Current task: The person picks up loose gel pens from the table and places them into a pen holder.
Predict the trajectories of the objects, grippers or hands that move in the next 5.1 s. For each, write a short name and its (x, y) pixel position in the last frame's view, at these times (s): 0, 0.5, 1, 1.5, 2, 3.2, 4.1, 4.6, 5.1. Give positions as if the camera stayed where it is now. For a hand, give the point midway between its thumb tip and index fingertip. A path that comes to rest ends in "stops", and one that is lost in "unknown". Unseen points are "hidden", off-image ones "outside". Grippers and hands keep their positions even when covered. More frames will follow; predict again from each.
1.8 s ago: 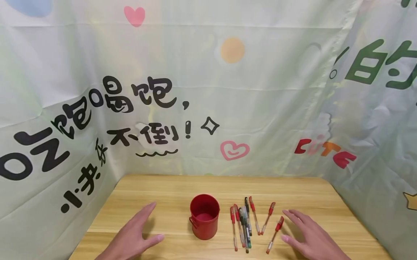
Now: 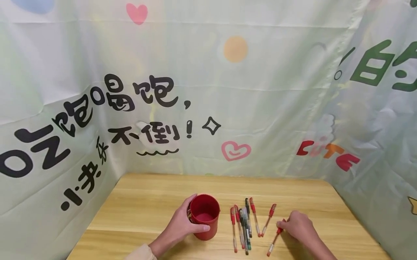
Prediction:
red gel pen: (276, 238) (289, 245) (292, 241) (280, 222) (265, 207) (222, 192) (219, 206) (217, 209) (217, 208)
right hand: (287, 230) (291, 233) (290, 227) (277, 204) (266, 191) (228, 181) (224, 201) (221, 205) (220, 206)

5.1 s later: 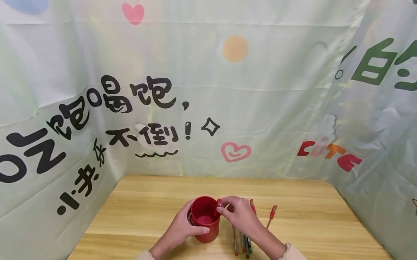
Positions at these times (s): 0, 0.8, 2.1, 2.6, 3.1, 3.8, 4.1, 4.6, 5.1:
red gel pen: (216, 211) (203, 208) stops
red gel pen: (270, 218) (269, 222) (278, 229) (280, 220) (272, 211) (256, 200) (248, 195) (233, 190) (219, 196)
right hand: (220, 209) (274, 208) (279, 215) (278, 208) (271, 200) (258, 188) (251, 187) (236, 184) (223, 190)

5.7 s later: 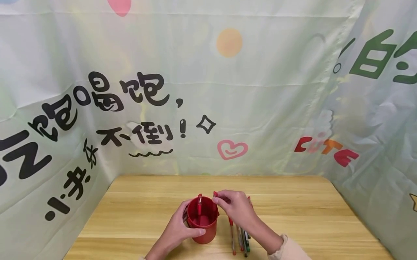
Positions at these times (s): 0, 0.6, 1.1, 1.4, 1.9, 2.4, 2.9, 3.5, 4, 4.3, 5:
red gel pen: (250, 202) (250, 202) (250, 202) (250, 202) (250, 202) (255, 219) (258, 220) (257, 205) (244, 192) (238, 187) (219, 197)
right hand: (216, 200) (216, 203) (215, 203) (217, 200) (246, 190) (255, 204) (259, 209) (255, 196) (244, 180) (241, 178) (226, 188)

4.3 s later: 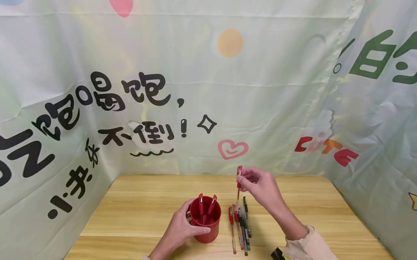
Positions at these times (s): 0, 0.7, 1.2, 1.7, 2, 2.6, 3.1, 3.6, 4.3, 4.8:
red gel pen: (238, 185) (220, 196) (218, 201) (218, 203) (216, 206) (215, 208) (211, 208) stops
right hand: (241, 178) (227, 187) (224, 194) (223, 200) (221, 203) (220, 205) (230, 198) (243, 196) (250, 204) (253, 205)

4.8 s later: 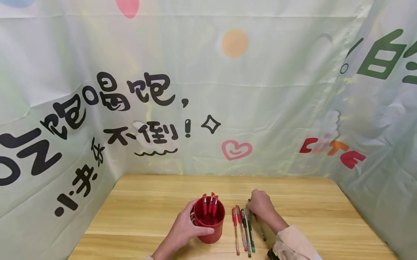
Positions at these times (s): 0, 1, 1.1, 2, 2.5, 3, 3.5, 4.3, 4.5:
black gel pen: (257, 220) (257, 211) (256, 210) (241, 189) (223, 196) (215, 205) stops
right hand: (257, 206) (254, 196) (252, 193) (246, 180) (231, 184) (218, 196) (215, 198) (220, 197) (224, 193)

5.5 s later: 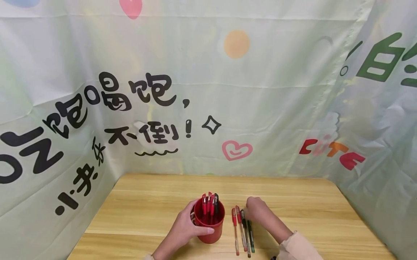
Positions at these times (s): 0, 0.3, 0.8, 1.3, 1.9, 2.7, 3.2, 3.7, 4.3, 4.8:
dark pen with clear cap and green end: (251, 233) (257, 233) (261, 232) (259, 220) (246, 203) (232, 191) (223, 197) (219, 207) stops
right hand: (255, 212) (253, 213) (254, 214) (250, 202) (244, 192) (236, 181) (227, 186) (221, 195) (217, 204) (219, 202)

